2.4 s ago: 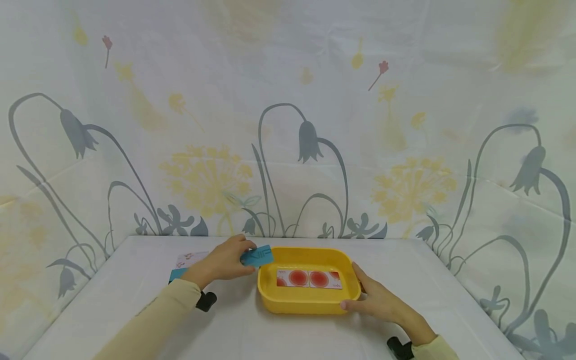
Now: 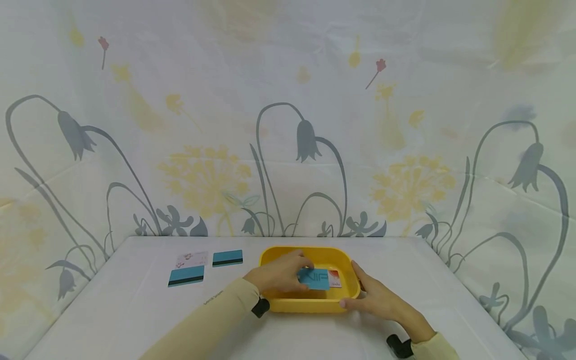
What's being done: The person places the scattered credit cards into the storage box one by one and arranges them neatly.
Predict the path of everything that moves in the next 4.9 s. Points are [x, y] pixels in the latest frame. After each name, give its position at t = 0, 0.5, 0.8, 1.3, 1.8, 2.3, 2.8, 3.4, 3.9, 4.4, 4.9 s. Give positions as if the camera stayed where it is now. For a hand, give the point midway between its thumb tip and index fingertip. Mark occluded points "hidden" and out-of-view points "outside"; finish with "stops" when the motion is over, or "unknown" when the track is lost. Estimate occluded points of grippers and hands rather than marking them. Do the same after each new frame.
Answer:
blue VIP card: [313, 279] [311, 278] [305, 278] [303, 279] [303, 283] [298, 281] [305, 280] [316, 283] [322, 286] [324, 288] [326, 289]
left hand: [314, 279] [312, 278] [306, 278] [304, 274] [303, 276] [301, 275] [310, 272] [318, 277] [322, 280] [325, 283] [328, 285]

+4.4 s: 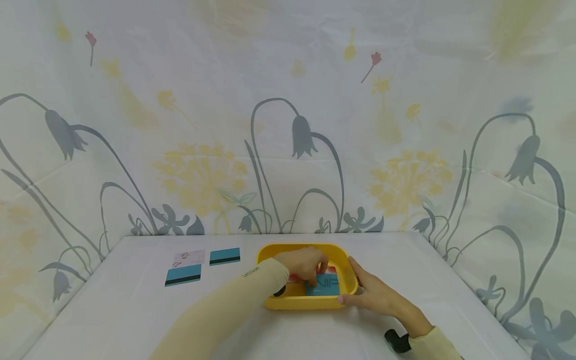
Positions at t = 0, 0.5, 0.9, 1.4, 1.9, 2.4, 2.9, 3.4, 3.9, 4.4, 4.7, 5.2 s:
left hand: [323, 280] [326, 282] [327, 285] [327, 285] [327, 284] [325, 274] [318, 261] [304, 262] [282, 264] [244, 268] [222, 269] [189, 275]

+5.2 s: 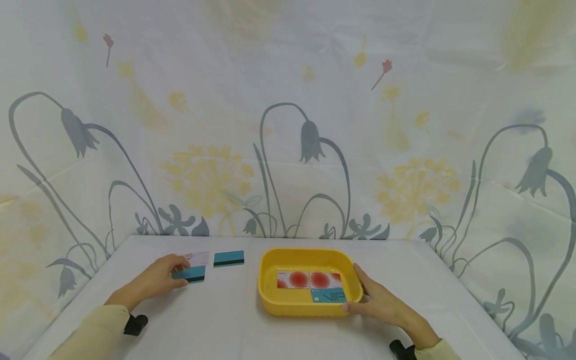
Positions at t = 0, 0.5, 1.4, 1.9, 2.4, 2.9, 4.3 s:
blue card with black stripe: [188, 275] [188, 275] [188, 275] [188, 276] [187, 275] [186, 278] [226, 261]
left hand: [193, 276] [184, 277] [186, 275] [184, 276] [183, 276] [181, 274] [223, 257]

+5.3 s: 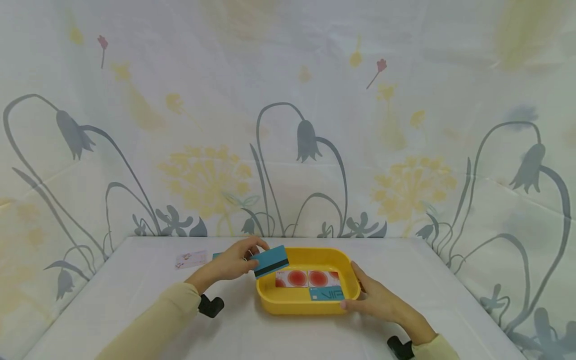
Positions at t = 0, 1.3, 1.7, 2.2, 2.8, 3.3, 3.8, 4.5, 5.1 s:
blue card with black stripe: [270, 261] [295, 284] [295, 288] [293, 289] [292, 291] stops
left hand: [267, 256] [293, 276] [294, 280] [290, 283] [289, 284] [290, 287] [291, 286] [292, 282] [282, 264]

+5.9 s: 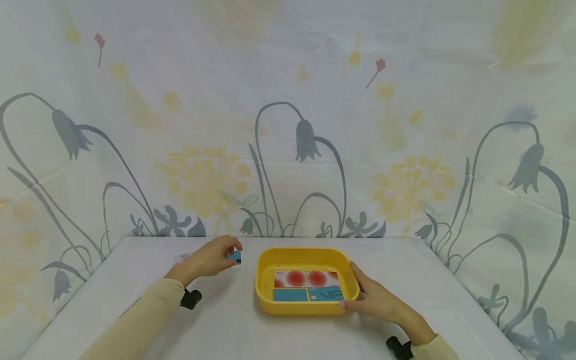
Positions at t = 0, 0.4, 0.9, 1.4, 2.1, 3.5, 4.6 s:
blue card with black stripe: [232, 257] [232, 257] [228, 258] [230, 258] [231, 259] [233, 264] [259, 247]
left hand: [242, 255] [233, 256] [230, 258] [229, 259] [229, 261] [233, 265] [261, 248]

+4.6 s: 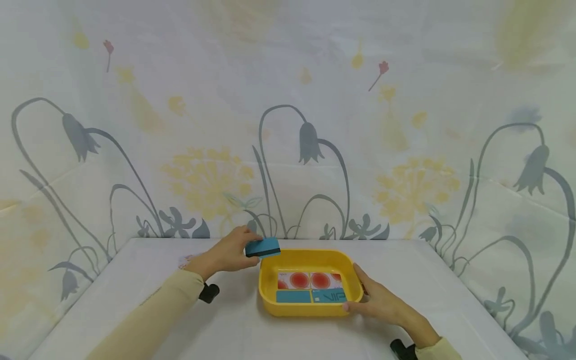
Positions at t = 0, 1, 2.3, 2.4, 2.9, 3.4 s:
blue card with black stripe: [263, 248] [303, 261] [326, 274] stops
left hand: [264, 249] [303, 261] [326, 275] stops

